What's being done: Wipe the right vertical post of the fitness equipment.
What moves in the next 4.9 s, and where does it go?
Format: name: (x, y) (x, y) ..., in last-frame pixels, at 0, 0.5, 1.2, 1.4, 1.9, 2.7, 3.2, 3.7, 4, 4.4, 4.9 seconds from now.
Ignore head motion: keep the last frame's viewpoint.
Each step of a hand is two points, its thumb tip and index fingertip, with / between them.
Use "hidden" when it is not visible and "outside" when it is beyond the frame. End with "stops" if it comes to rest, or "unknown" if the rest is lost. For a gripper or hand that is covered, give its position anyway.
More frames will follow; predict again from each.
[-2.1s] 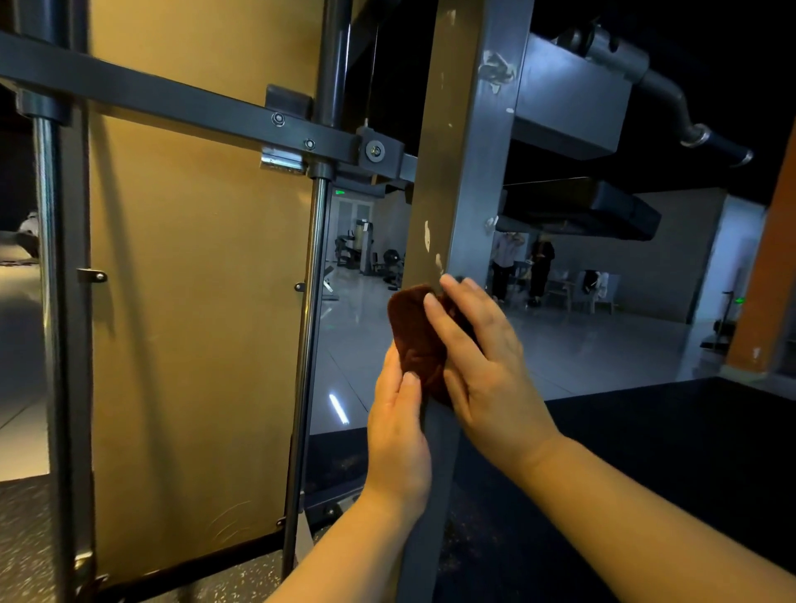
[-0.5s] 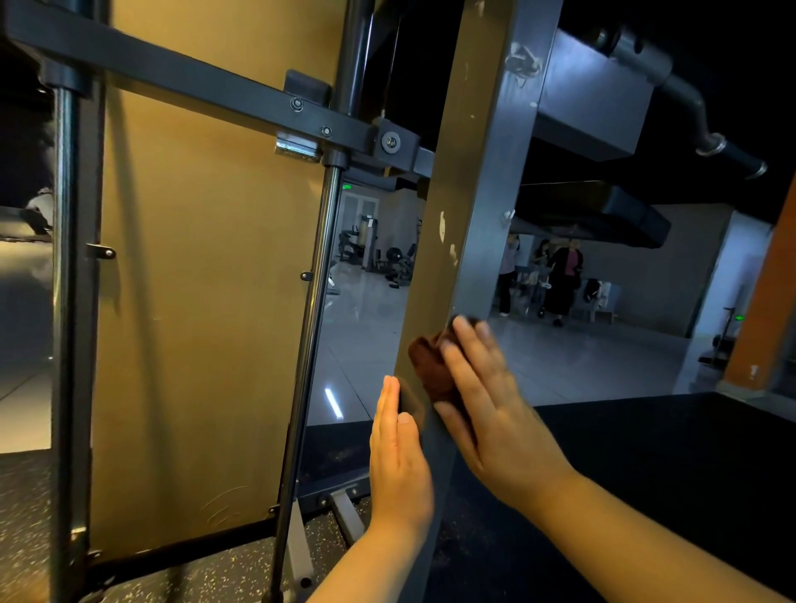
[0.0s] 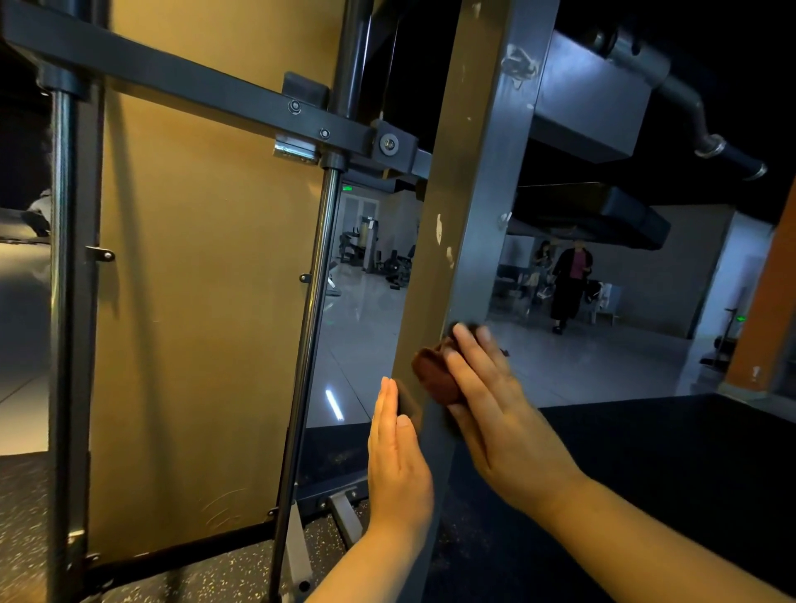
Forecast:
dark brown cleaning cloth: (440, 370) (443, 345) (477, 233) (453, 306) (472, 275) (474, 244) (469, 249) (480, 249) (496, 201) (499, 167) (486, 181)
left hand: (404, 414)/(392, 375) (431, 321)/(422, 280) (422, 325)/(417, 283) (425, 307)/(419, 266) stops
right hand: (454, 399)/(449, 344) (455, 375)/(455, 316) (482, 270)/(503, 206) (464, 343)/(469, 282) (476, 308)/(484, 250) (476, 284)/(496, 222) (469, 293)/(477, 235) (478, 291)/(490, 234) (491, 249)/(508, 191) (496, 211)/(512, 153) (481, 227)/(501, 168)

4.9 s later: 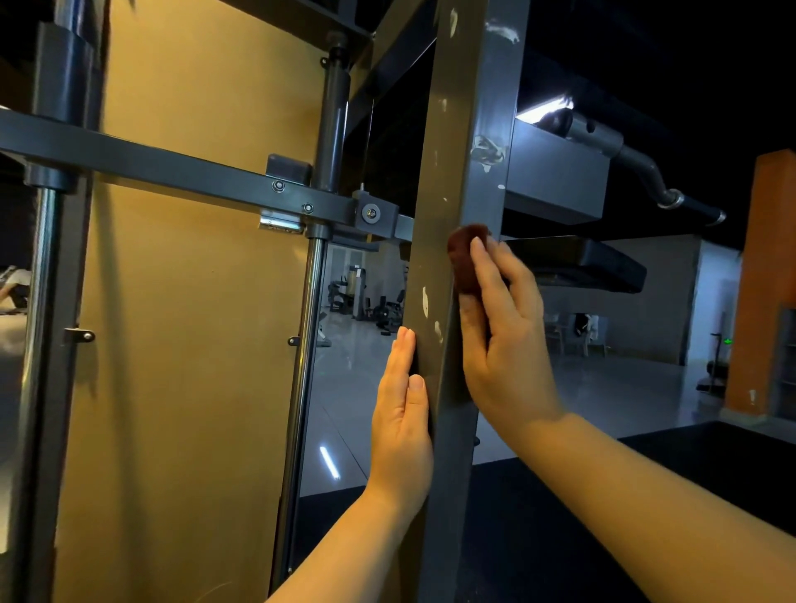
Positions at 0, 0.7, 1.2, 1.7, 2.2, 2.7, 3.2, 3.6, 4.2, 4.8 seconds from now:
dark brown cleaning cloth: (466, 257) (453, 340) (451, 329) (446, 330) (437, 314) (428, 349) (438, 320) (436, 317) (434, 305) (427, 340)
left hand: (415, 376)/(407, 333) (418, 343)/(411, 304) (421, 344)/(412, 304) (428, 345)/(412, 312) (459, 311)/(428, 274) (401, 317)/(408, 292) (427, 330)/(424, 290) (428, 333)/(430, 292) (428, 320)/(422, 282) (424, 349)/(417, 310)
right hand: (466, 300)/(479, 244) (456, 381)/(456, 317) (457, 369)/(460, 308) (449, 371)/(457, 303) (465, 358)/(444, 277) (458, 308)/(466, 248) (459, 311)/(465, 255) (456, 315)/(465, 259) stops

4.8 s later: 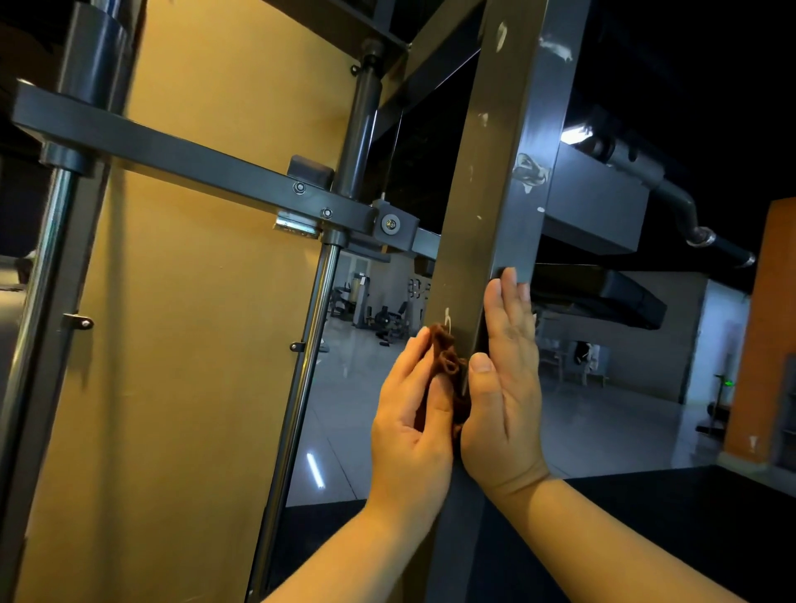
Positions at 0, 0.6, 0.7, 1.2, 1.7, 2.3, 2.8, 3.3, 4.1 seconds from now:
dark brown cleaning cloth: (448, 366) (452, 329) (451, 301) (452, 332) (446, 379) (434, 451) (441, 362) (464, 275) (467, 271)
left hand: (445, 375)/(440, 332) (438, 326)/(446, 301) (441, 304)/(447, 278) (439, 339)/(439, 298) (437, 395)/(432, 345) (426, 466)/(412, 408) (440, 374)/(428, 327) (457, 284)/(453, 240) (462, 290)/(460, 245)
right hand: (484, 346)/(495, 285) (484, 348)/(496, 285) (483, 348)/(495, 285) (484, 348)/(496, 285) (485, 346)/(493, 284) (486, 362)/(493, 293) (485, 327)/(505, 265) (502, 278)/(516, 218) (511, 249)/(536, 182)

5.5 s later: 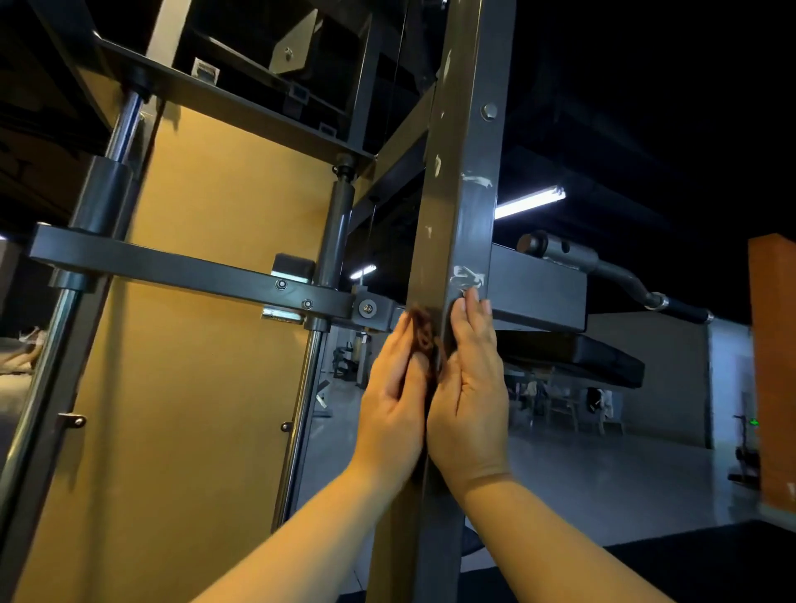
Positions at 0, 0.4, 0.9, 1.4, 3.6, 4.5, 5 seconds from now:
dark brown cleaning cloth: (424, 338) (446, 312) (453, 322) (450, 323) (479, 164) (470, 174) (478, 161)
left hand: (420, 358)/(417, 320) (433, 321)/(435, 281) (439, 283)/(463, 286) (422, 314)/(415, 273) (446, 157)/(437, 144) (448, 173)/(449, 124) (448, 151)/(443, 138)
right hand: (454, 350)/(462, 296) (455, 341)/(463, 296) (463, 355)/(479, 303) (435, 354)/(462, 311) (474, 176)/(500, 156) (469, 191)/(484, 158) (469, 166)/(495, 157)

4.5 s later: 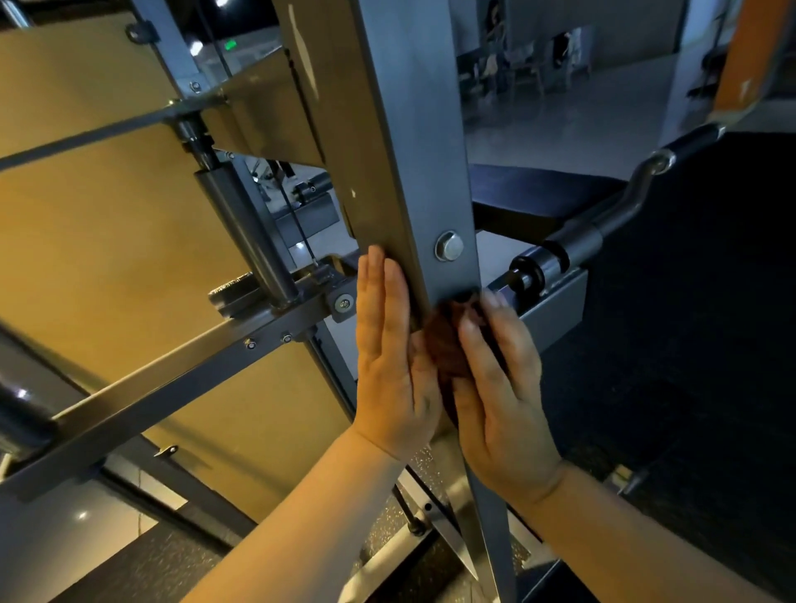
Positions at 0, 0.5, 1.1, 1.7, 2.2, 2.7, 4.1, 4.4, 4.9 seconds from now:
dark brown cleaning cloth: (450, 341) (454, 315) (463, 329) (471, 403) (469, 383) (462, 321) (477, 462) (478, 461) (461, 428)
left hand: (412, 315)/(385, 256) (406, 310)/(378, 246) (417, 301)/(393, 237) (426, 309)/(399, 249) (420, 312)/(397, 246) (417, 311)/(395, 244) (436, 398)/(406, 344) (439, 399)/(411, 346) (437, 422)/(415, 367)
right hand: (456, 365)/(461, 306) (448, 347)/(474, 290) (462, 363)/(480, 309) (479, 418)/(489, 365) (482, 394)/(489, 340) (468, 345)/(487, 281) (482, 471)/(492, 424) (481, 469)/(490, 426) (465, 450)/(476, 400)

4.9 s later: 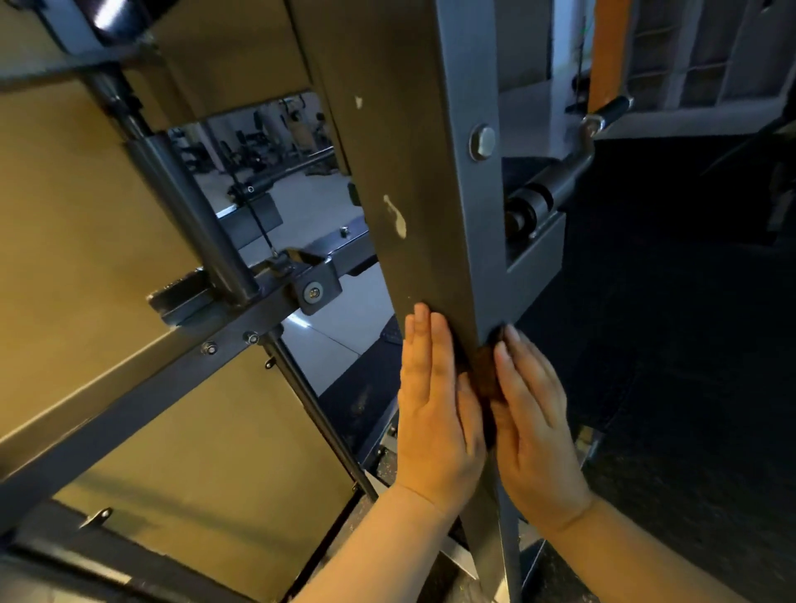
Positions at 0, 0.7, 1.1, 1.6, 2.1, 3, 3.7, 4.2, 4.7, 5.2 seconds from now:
dark brown cleaning cloth: (486, 373) (427, 284) (445, 307) (414, 297) (406, 320) (404, 306) (403, 324) (416, 394) (392, 347) (398, 329)
left hand: (461, 371)/(430, 313) (437, 323)/(399, 276) (441, 311)/(386, 288) (414, 306)/(369, 289) (408, 330)/(375, 318) (416, 318)/(379, 301) (399, 333)/(377, 319) (422, 398)/(418, 383) (404, 349)/(391, 336) (406, 335)/(392, 317)
right hand: (494, 396)/(498, 339) (453, 365)/(424, 274) (504, 323)/(466, 229) (461, 298)/(464, 195) (455, 286)/(397, 235) (393, 262)/(340, 236) (388, 257)/(331, 234) (382, 242)/(318, 208) (374, 183)/(318, 180) (366, 168)/(307, 158)

